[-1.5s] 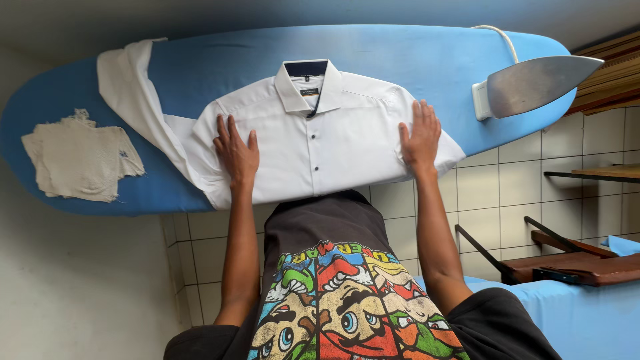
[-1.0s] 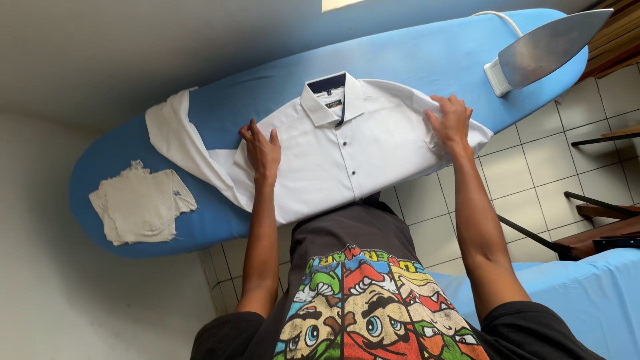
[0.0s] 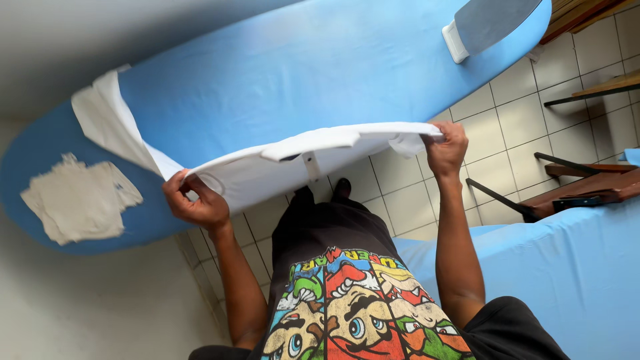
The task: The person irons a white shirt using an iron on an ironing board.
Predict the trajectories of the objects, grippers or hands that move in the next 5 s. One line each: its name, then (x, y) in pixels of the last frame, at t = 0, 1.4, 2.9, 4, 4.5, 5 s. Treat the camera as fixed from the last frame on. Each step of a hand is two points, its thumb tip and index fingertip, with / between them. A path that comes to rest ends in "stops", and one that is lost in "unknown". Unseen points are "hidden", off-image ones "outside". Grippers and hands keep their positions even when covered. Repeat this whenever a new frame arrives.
white dress shirt: (308, 155) outside (149, 192) (186, 197) (197, 194) (204, 187)
left hand: (186, 175)/(186, 172) outside (105, 175)/(71, 173) (297, 224)/(284, 219) (301, 217)/(283, 215) (257, 170)/(258, 162)
right hand: (417, 129)/(426, 127) (351, 180)/(348, 184) (258, 132)/(266, 116) (375, 136)/(380, 132) (377, 141)/(388, 129) (409, 146)/(414, 135)

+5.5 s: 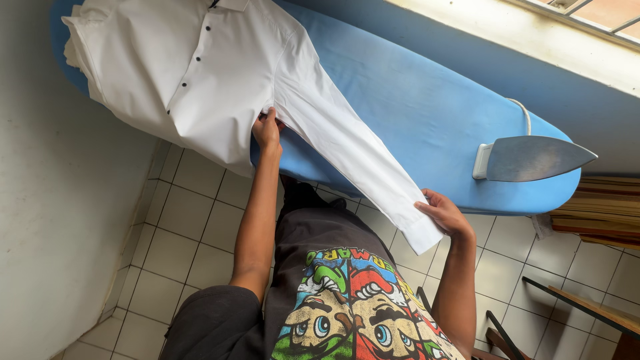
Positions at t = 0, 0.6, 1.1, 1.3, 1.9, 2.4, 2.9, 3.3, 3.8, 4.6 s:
left hand: (271, 109)/(268, 105) (279, 119)/(278, 119) (278, 115)/(281, 120) (276, 122)/(274, 122) (266, 118)/(270, 120) (268, 126)/(270, 134) (263, 131)/(271, 121) (265, 125)/(287, 119) (265, 113)/(278, 109) (268, 113)/(282, 110)
right hand: (415, 204)/(411, 199) (398, 218)/(398, 217) (388, 230)/(394, 227) (377, 231)/(389, 214) (376, 212)/(385, 211) (307, 107)/(307, 86) (306, 107)/(311, 83) (305, 106)/(312, 83) (307, 103)/(322, 80) (314, 56)/(322, 61)

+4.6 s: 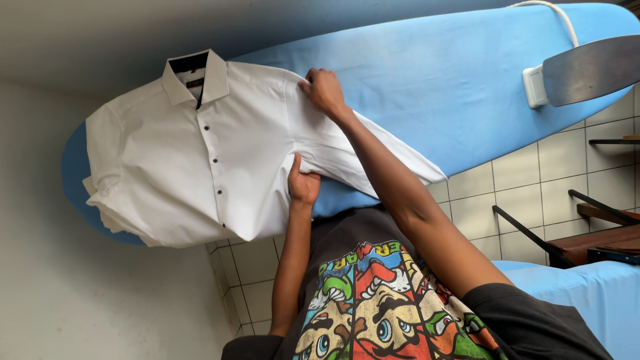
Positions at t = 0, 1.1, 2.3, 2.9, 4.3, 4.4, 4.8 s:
white dress shirt: (237, 157) (232, 153) (240, 159) (237, 148) (205, 175) (205, 175) (208, 166)
left hand: (295, 155)/(304, 144) (319, 164)/(316, 157) (318, 165)/(322, 167) (337, 162)/(340, 164) (223, 214)/(233, 196) (217, 214)/(225, 196) (198, 203)/(210, 190)
right hand: (300, 81)/(309, 80) (318, 98)/(326, 88) (415, 151)/(416, 152) (422, 161)/(425, 153) (291, 259)/(273, 251) (302, 242)/(287, 236) (349, 186)/(340, 178)

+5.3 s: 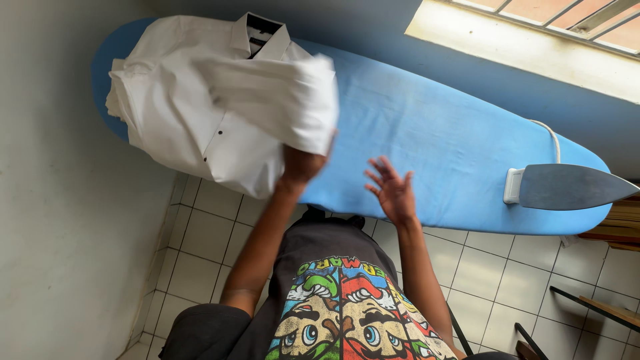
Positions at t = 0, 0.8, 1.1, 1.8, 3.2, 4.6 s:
white dress shirt: (235, 112) (258, 110) (258, 111) (246, 110) (260, 116) (261, 108)
left hand: (336, 135)/(333, 126) (368, 200)/(387, 187) (359, 201)/(381, 193) (303, 142)/(306, 144) (303, 152)/(315, 150) (325, 167)/(331, 170)
right hand: (410, 171)/(381, 158) (491, 231)/(480, 242) (456, 259)/(469, 268) (428, 255)/(433, 257) (347, 130)/(350, 124) (391, 198)/(388, 203)

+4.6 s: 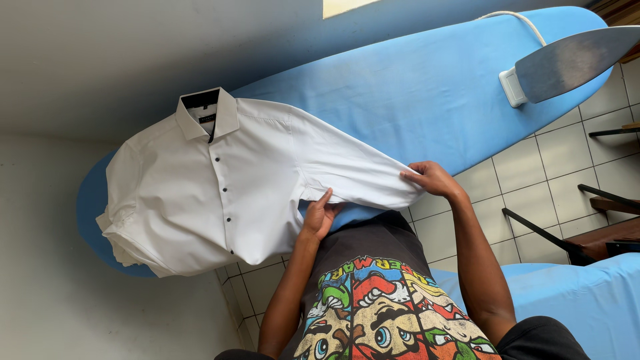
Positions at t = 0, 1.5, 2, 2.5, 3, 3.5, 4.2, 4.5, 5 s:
white dress shirt: (244, 187) (244, 190) (244, 194) (244, 188) (250, 184) (248, 175) (255, 176) (254, 176) (251, 183)
left hand: (328, 190)/(335, 188) (329, 205)/(328, 204) (365, 209)/(368, 207) (367, 215)/(371, 216) (395, 207)/(393, 207) (400, 208)/(392, 206) (304, 176)/(300, 175) (307, 184)/(312, 191) (294, 121)/(290, 111)
right hand: (401, 174)/(403, 178) (349, 176)/(340, 161) (352, 176)/(341, 161) (350, 174)/(340, 160) (353, 170)/(342, 157) (352, 167)/(338, 155) (353, 168)/(340, 146) (354, 168)/(342, 147) (334, 170)/(326, 148)

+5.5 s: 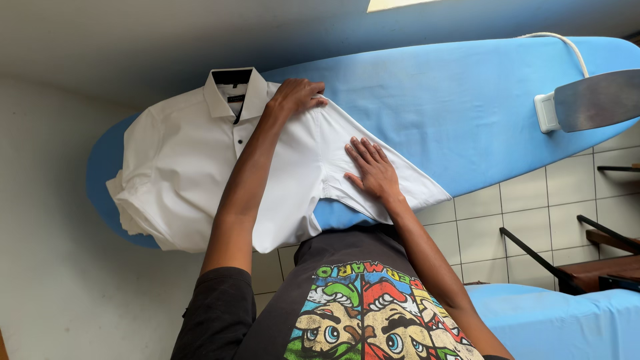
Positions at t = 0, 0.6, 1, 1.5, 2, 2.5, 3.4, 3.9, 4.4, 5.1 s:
left hand: (325, 105)/(318, 99) (329, 118)/(323, 109) (334, 114)/(326, 108) (336, 115)/(327, 106) (330, 117)/(331, 104) (346, 139)/(351, 115) (359, 130)/(355, 101) (372, 120)/(351, 95) (375, 121)/(353, 96) (389, 137)/(363, 109)
right hand: (344, 174)/(347, 145) (341, 165)/(347, 139) (340, 165)/(348, 137) (343, 164)/(350, 136) (342, 166)/(349, 138) (349, 160)/(352, 138) (340, 188)/(339, 162) (334, 206)/(335, 181) (382, 193)/(395, 170) (412, 195)/(427, 176)

